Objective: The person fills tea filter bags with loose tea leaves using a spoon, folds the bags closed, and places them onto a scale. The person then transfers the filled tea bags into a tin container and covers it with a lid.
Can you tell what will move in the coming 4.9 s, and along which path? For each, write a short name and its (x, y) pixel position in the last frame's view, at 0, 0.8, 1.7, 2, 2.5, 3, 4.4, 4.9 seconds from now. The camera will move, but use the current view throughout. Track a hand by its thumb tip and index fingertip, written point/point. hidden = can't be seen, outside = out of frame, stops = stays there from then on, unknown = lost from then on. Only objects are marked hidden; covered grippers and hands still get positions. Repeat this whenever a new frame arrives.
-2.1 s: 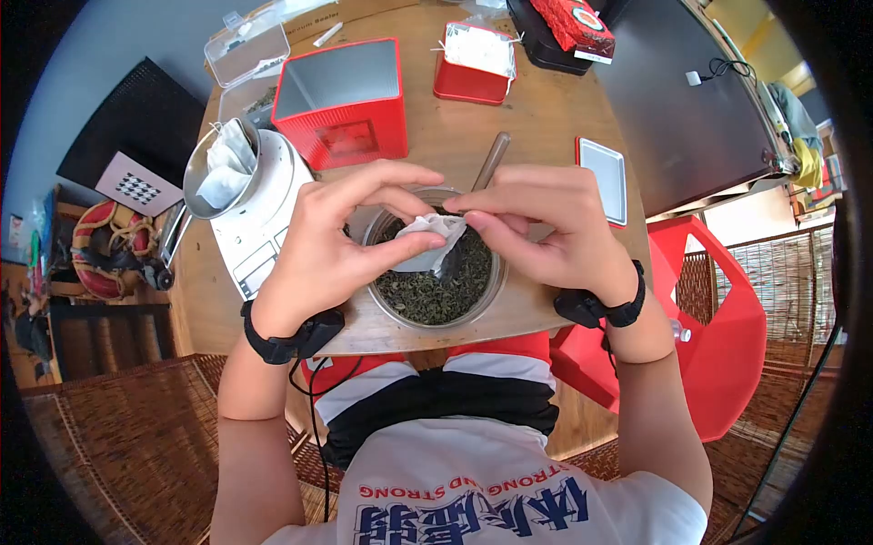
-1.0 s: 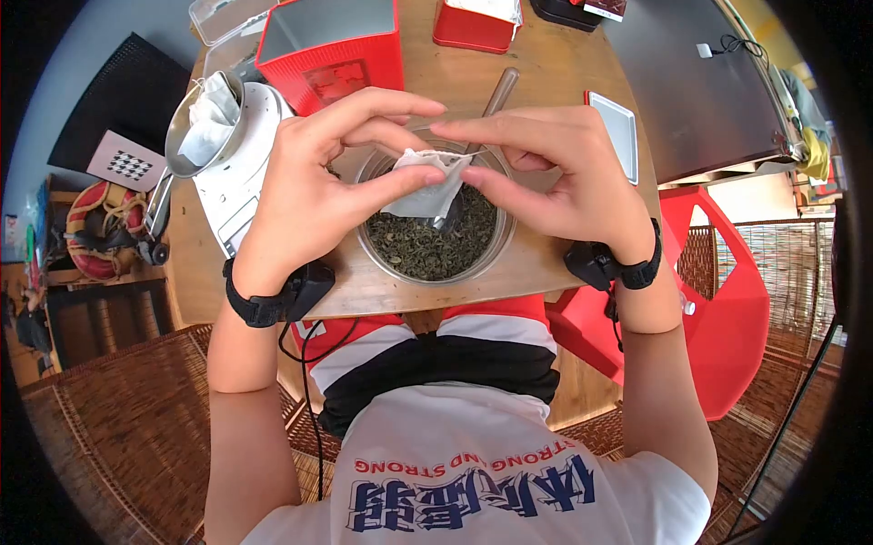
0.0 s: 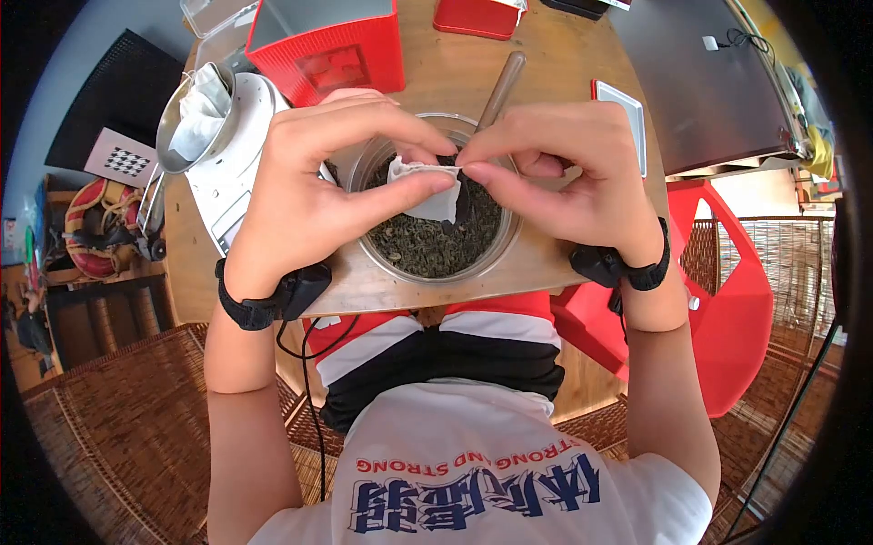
filled white tea filter bag: (428, 192) (426, 177) (149, 124) (167, 122) (159, 126) stops
empty white tea filter bag: hidden hidden hidden hidden hidden hidden (460, 61) (425, 101)
left hand: (428, 186)/(432, 150) (418, 155)/(425, 138) (120, 98)/(122, 91) (147, 82)/(139, 78) (425, 83)/(423, 76) (437, 103)/(423, 137) (374, 61)/(359, 25) (423, 90)/(423, 84)
right hand: (484, 173)/(479, 159) (523, 95)/(514, 81) (554, 59)/(539, 55) (552, 58)/(540, 55) (558, 38)/(551, 41) (556, 20)/outside (536, 5)/(497, 2) (505, 82)/(487, 62)

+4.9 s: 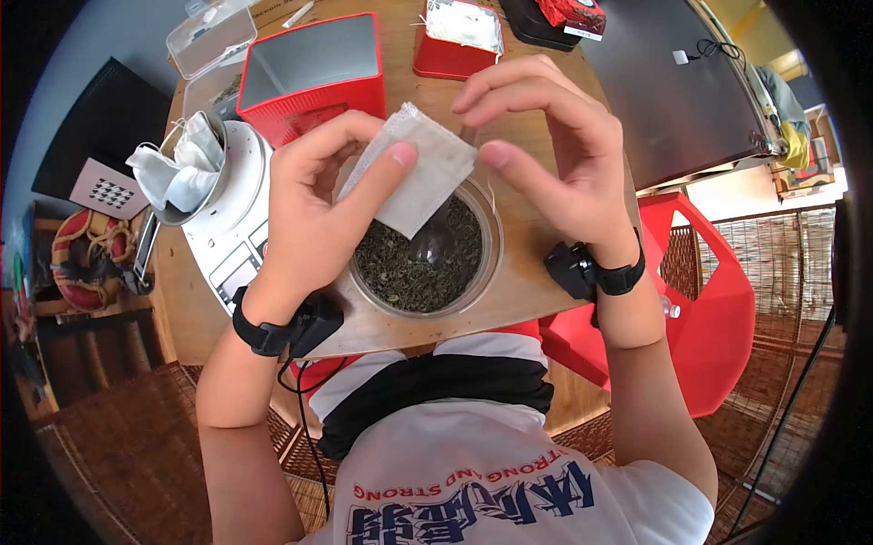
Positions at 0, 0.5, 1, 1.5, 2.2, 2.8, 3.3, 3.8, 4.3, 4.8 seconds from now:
empty white tea filter bag: (413, 169) (411, 207) (411, 188) (433, 171) (418, 184) (426, 184) (425, 181) (426, 186) (419, 175) (402, 147)
left hand: (412, 159)/(411, 152) (420, 183)/(420, 184) (409, 161)/(417, 169) (420, 168)/(425, 161) (425, 173)/(424, 163) (422, 175)/(427, 157) (414, 177)/(411, 129) (448, 219)/(444, 141) (434, 185)/(431, 145) (390, 133)/(408, 115)
right hand: (486, 151)/(471, 136) (468, 183)/(462, 166) (457, 187)/(458, 169) (460, 180)/(466, 158) (448, 202)/(459, 176) (454, 193)/(456, 177) (452, 184)/(443, 161) (465, 183)/(442, 167) (467, 175)/(451, 145) (451, 129)/(439, 89)

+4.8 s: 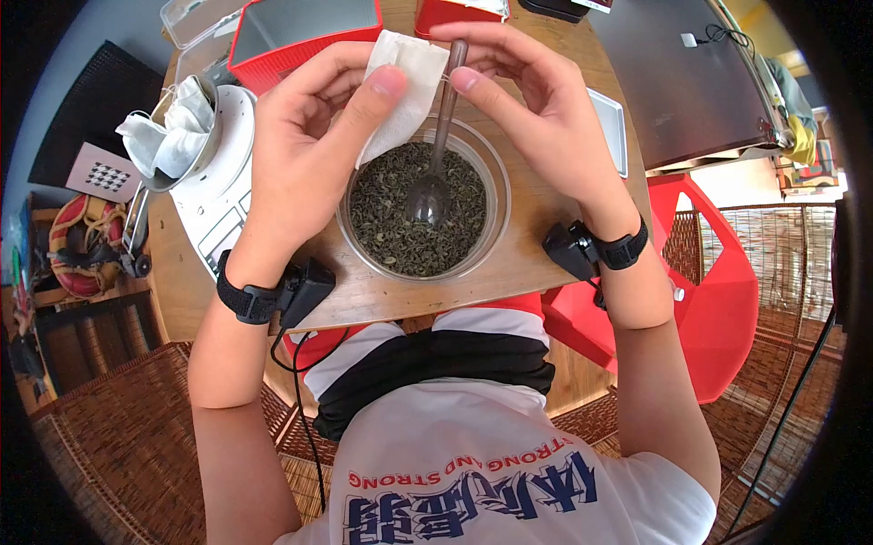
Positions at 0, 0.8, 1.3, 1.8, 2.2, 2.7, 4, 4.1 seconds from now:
empty white tea filter bag: (402, 93) (411, 99) (411, 103) (417, 109) (391, 90) (361, 73) (428, 126) (428, 126)
metal spoon: (441, 140) (460, 129) (458, 99) (469, 86) (438, 111) (443, 120) (456, 265) (453, 264)
left hand: (390, 75)/(410, 61) (400, 85)/(412, 66) (398, 84)/(412, 64) (413, 97)/(421, 77) (376, 69)/(384, 51) (327, 47)/(343, 35) (424, 123)/(419, 77) (427, 129)/(423, 78)
right hand: (456, 78)/(443, 38) (535, 75)/(509, 57) (507, 60)/(491, 39) (510, 50)/(491, 37) (509, 47)/(480, 36) (487, 75)/(470, 65) (466, 330)/(480, 265) (455, 324)/(473, 267)

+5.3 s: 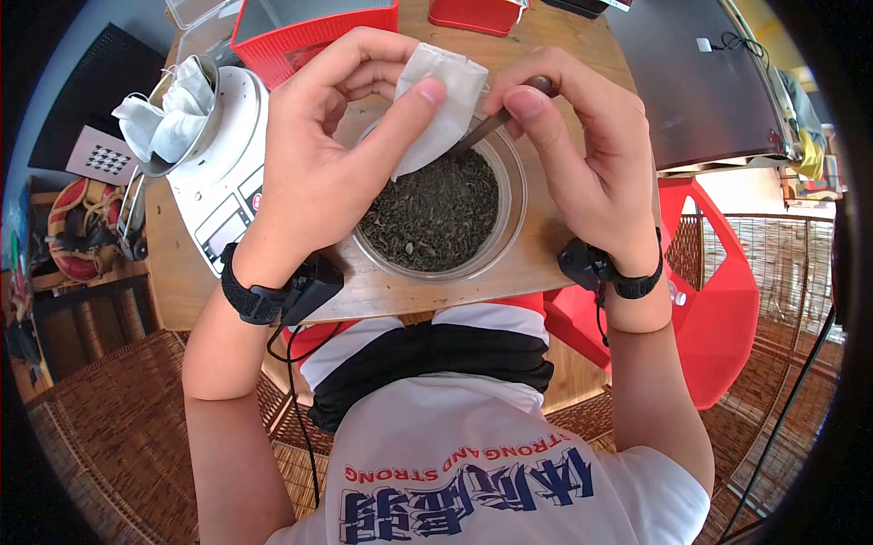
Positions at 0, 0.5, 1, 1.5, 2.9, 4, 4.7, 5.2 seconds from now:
metal spoon: (488, 125) (511, 199) (482, 172) (490, 138) (470, 180) (508, 180) (490, 150) (485, 159)
right hand: (513, 96)/(502, 104) (571, 178)/(533, 167) (491, 155)/(497, 147) (510, 118)/(504, 113) (479, 198)/(490, 174) (546, 155)/(536, 165) (531, 115)/(527, 142) (502, 138)/(499, 144)

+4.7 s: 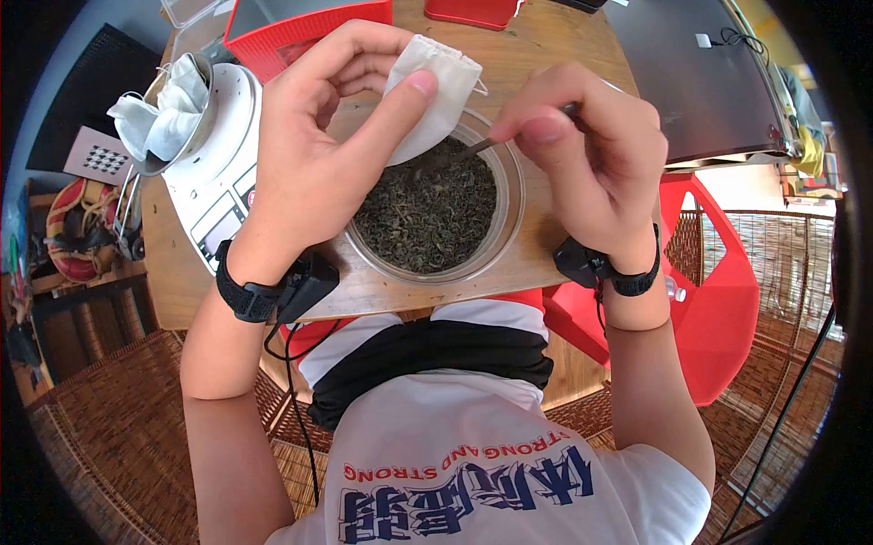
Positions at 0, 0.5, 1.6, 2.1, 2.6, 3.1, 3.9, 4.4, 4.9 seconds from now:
metal spoon: (487, 143) (482, 153) (499, 195) (484, 141) (496, 168) (469, 157) (492, 134) (496, 175) (472, 160)
right hand: (529, 107)/(525, 135) (500, 130)/(496, 137) (529, 128)/(519, 150) (498, 109)/(496, 114) (514, 119)/(517, 135) (528, 145)/(511, 146) (519, 113)/(519, 114) (522, 141)/(508, 142) (500, 121)/(496, 140)

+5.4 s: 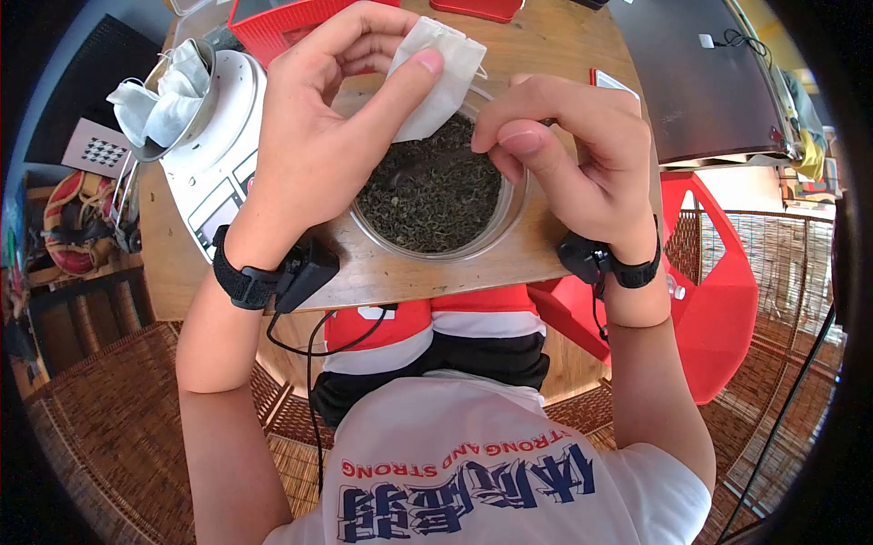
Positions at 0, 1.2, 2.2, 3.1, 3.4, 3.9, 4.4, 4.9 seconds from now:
empty white tea filter bag: (435, 78) (437, 78) (438, 80) (422, 103) (423, 105) (425, 108) (440, 127) (443, 133)
metal spoon: (461, 155) (487, 162) (501, 110) (560, 85) (557, 57) (549, 55) stops
left hand: (420, 63)/(423, 35) (442, 65)/(437, 46) (442, 66)/(441, 41) (405, 92)/(439, 56) (407, 94)/(441, 56) (412, 99)/(440, 47) (442, 109)/(431, 90) (446, 109)/(441, 96)
right hand: (512, 117)/(497, 131) (496, 140)/(500, 143) (514, 37)/(505, 88) (611, 10)/(593, 41) (640, 6)/(614, 26) (667, 9)/(631, 30) stops

